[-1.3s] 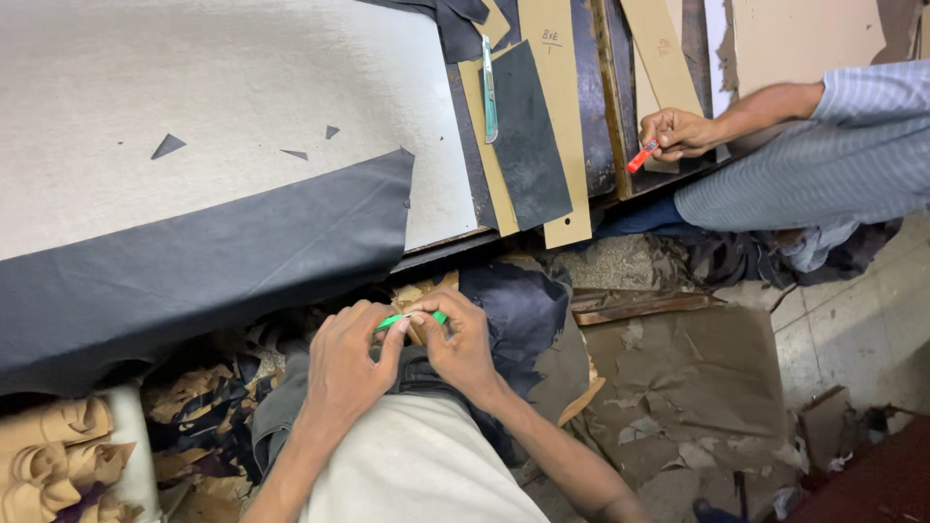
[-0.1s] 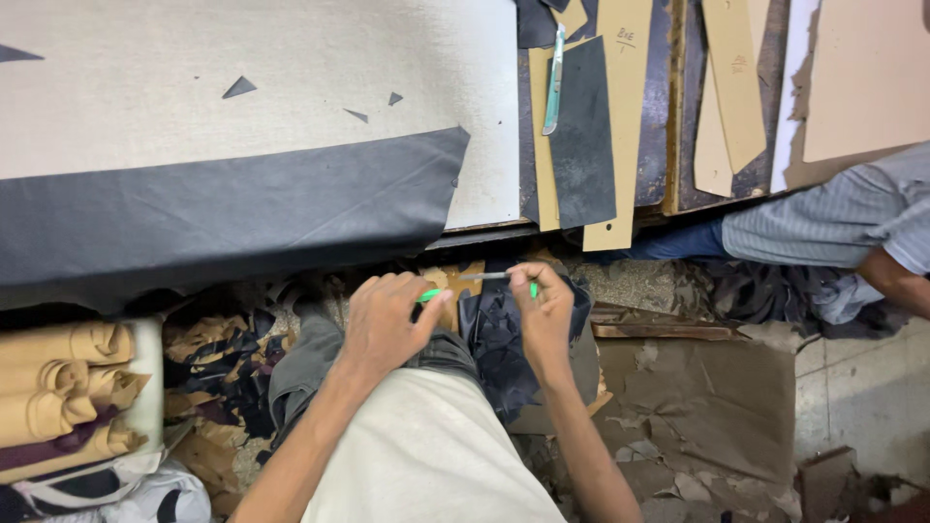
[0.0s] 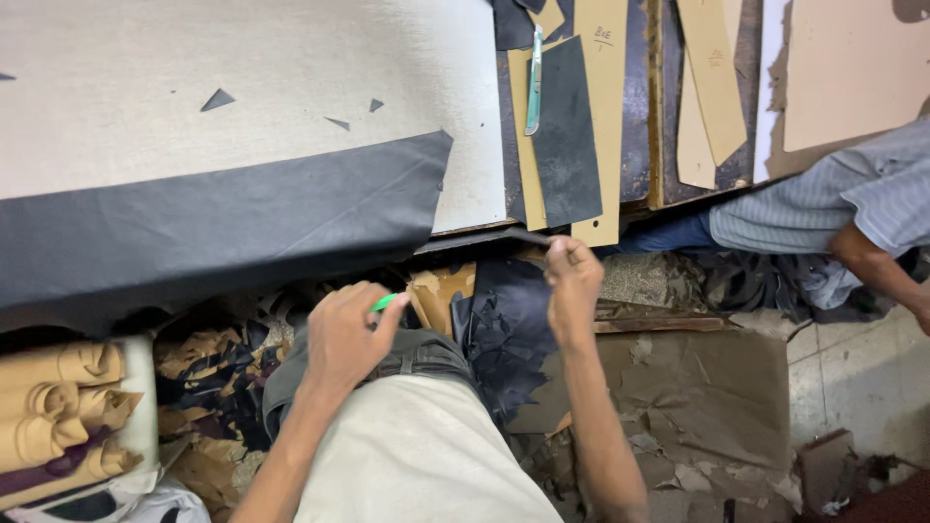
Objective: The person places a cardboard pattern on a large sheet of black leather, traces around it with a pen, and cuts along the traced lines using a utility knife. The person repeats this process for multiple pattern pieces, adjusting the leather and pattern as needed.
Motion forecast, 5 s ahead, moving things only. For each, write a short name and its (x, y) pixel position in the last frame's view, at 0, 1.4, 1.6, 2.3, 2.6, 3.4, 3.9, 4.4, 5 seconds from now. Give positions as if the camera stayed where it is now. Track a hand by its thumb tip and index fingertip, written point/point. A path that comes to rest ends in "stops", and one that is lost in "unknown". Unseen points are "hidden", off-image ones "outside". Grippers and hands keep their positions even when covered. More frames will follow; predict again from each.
green utility knife handle: (384, 302) (259, 417) (252, 417) (256, 421) (257, 438) (300, 394) (303, 389) hidden hidden
thin metal knife blade: (532, 238) hidden hidden hidden hidden hidden hidden hidden (378, 291)
left hand: (404, 299)/(388, 307) (262, 413)/(262, 391) (253, 414)/(253, 394) (257, 418)/(235, 401) (263, 437)/(258, 425) (299, 400)/(288, 389) (302, 398)/(293, 393) (300, 396)/(276, 368) (268, 399)/(256, 375)
right hand: (554, 243)/(547, 248) (274, 387)/(259, 384) (264, 386)/(251, 377) (262, 398)/(245, 392) (275, 374)/(247, 361) (306, 354)/(287, 340) (309, 348)/(295, 331) (322, 338)/(310, 317) (356, 293)/(348, 273)

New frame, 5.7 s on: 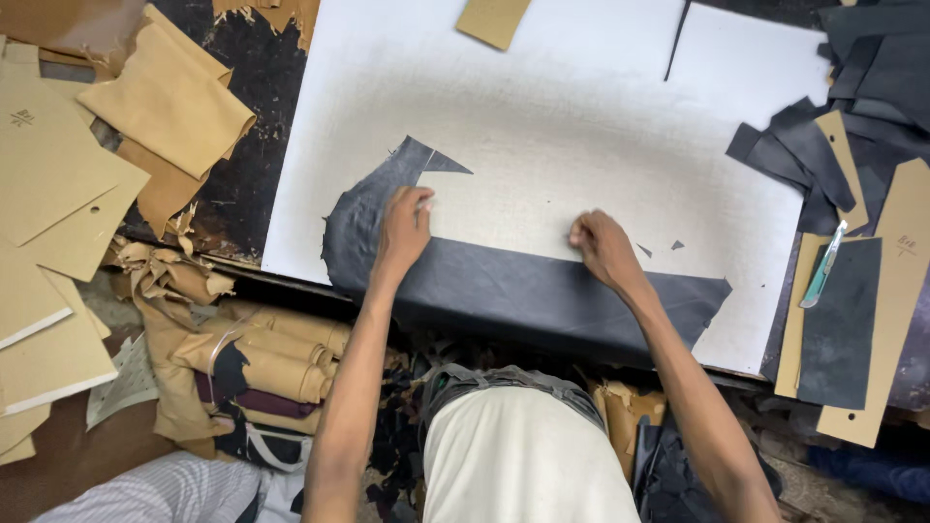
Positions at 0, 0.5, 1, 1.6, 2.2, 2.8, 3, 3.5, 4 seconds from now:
thin metal knife blade: (611, 250) (684, 324) (676, 318) (681, 321) hidden hidden hidden hidden hidden
large black leather sheet: (509, 288) (509, 288) (479, 275) (488, 281) (477, 253) (481, 197) (482, 212) stops
left hand: (428, 208)/(431, 193) (384, 269)/(400, 266) (413, 341)/(418, 350) (375, 297)/(384, 290) (325, 127)/(320, 137) (390, 147)/(378, 117) (398, 165)/(386, 128) (635, 258)/(624, 212) (647, 217)/(636, 172)
right hand: (576, 243)/(579, 244) (658, 312)/(680, 313) (643, 322)/(681, 320) (647, 319)/(679, 320) (684, 291)/(693, 289) (648, 310)/(665, 310) (630, 329)/(645, 338) (636, 346)/(644, 343) (669, 354)/(675, 360)

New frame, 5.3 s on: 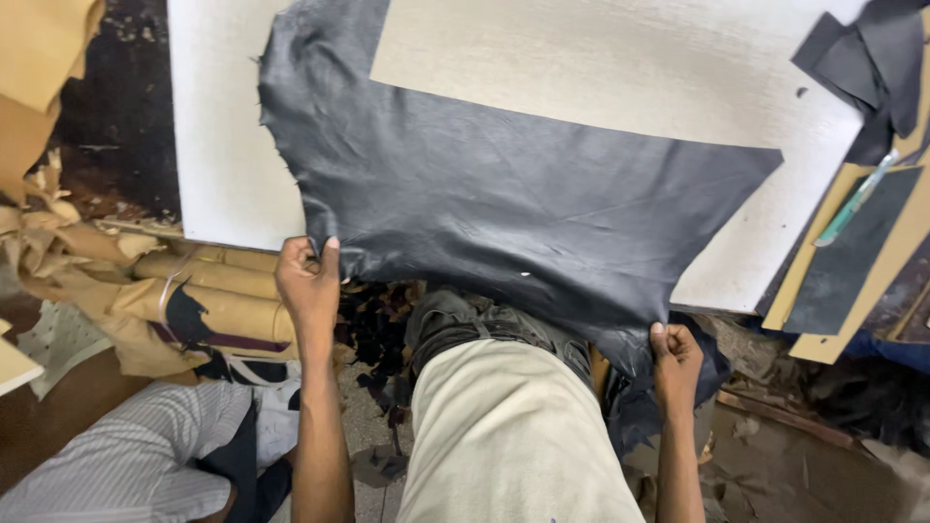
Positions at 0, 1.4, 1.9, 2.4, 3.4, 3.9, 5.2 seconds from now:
large black leather sheet: (501, 196) (488, 205) (488, 205) (488, 205) (488, 205) (488, 246) (503, 254)
long cardboard pattern with notched end: hidden (858, 204) outside (550, 166) (538, 157) stops
left hand: (335, 238)/(320, 240) (730, 239)/(743, 188) (695, 231)/(711, 198) (392, 184)/(377, 138) (303, 256)/(259, 254) (450, 339)/(449, 326) (461, 361)/(457, 342)
right hand: (657, 325)/(654, 336) (889, 246)/(914, 247) outside (569, 227)/(551, 232) (649, 273)/(688, 277) (631, 347)/(629, 344) (640, 366)/(635, 365)

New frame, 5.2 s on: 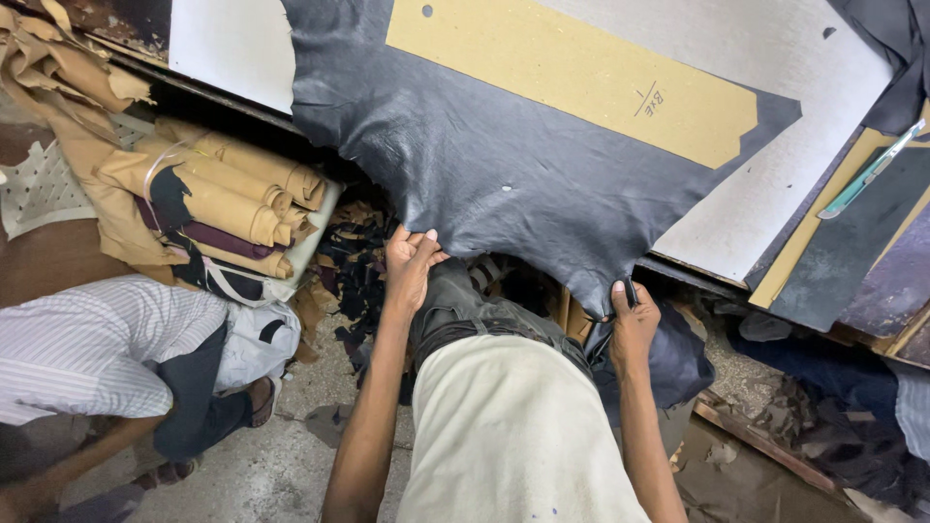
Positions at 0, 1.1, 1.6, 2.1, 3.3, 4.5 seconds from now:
large black leather sheet: (501, 153) (505, 91) stops
long cardboard pattern with notched end: (570, 65) (580, 56) outside outside hidden hidden
tapered cardboard pattern with stepped edge: outside outside outside outside outside (653, 132)
left hand: (434, 231)/(435, 214) outside outside outside (347, 153)/(336, 141) (537, 14)/(560, 15)
right hand: (617, 283)/(611, 285) (684, 132)/(754, 127) outside outside (736, 172)/(749, 138) (779, 174)/(780, 156)

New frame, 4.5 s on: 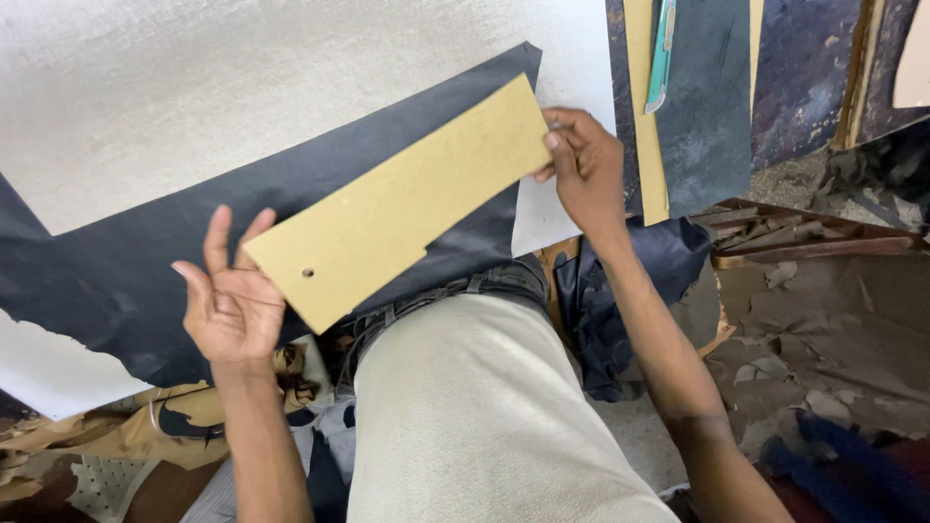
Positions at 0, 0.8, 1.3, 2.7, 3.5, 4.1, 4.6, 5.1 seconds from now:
tapered cardboard pattern with stepped edge: (400, 200) (398, 163) (390, 166) (391, 166) (382, 155) (382, 161) (384, 152) (384, 152)
teal utility knife: (661, 55) (661, 55) (661, 55) (661, 55) (661, 55) (661, 55) outside (321, 94)
left hand: (188, 260)/(228, 205) (314, 249)/(272, 184) (310, 253)/(268, 190) (321, 248)/(258, 193) (325, 244)/(261, 182) (336, 243)/(266, 182) (401, 173)/(300, 171) (391, 198)/(290, 183)
right hand: (548, 131)/(538, 110) (525, 142)/(529, 115) (524, 144)/(521, 125) (540, 170)/(533, 134) (549, 172)/(520, 123) (548, 178)/(516, 126) outside (330, 107)/(315, 94)

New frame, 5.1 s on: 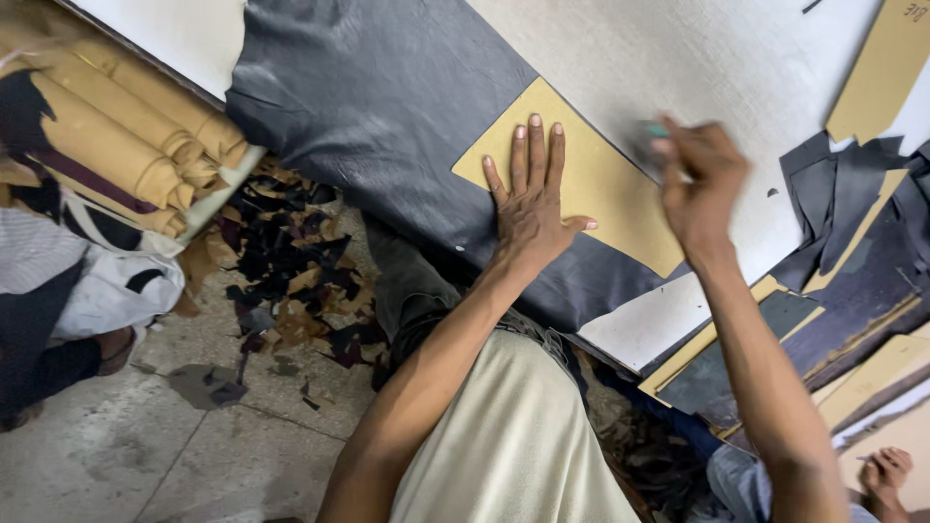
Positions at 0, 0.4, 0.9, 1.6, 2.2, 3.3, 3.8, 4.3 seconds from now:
teal utility knife: (658, 134) (455, 61) outside (694, 140) (863, 272) (847, 369) (757, 409) hidden
small angular black leather offcut: hidden hidden hidden hidden (761, 261) (761, 261) (695, 361) hidden
left hand: (594, 227)/(551, 135) (578, 213)/(537, 151) (555, 210)/(511, 131) (584, 193)/(525, 94) (702, 265)/(775, 233) (689, 290)/(746, 265) (621, 233)/(685, 209) (568, 214)/(680, 204)
right hand: (666, 152)/(668, 135) (458, 157)/(416, 142) (502, 71)/(467, 62) (642, 169)/(643, 127) (777, 259)/(789, 246) (741, 323)/(744, 315) (695, 390)/(698, 380) (595, 325)/(601, 294)

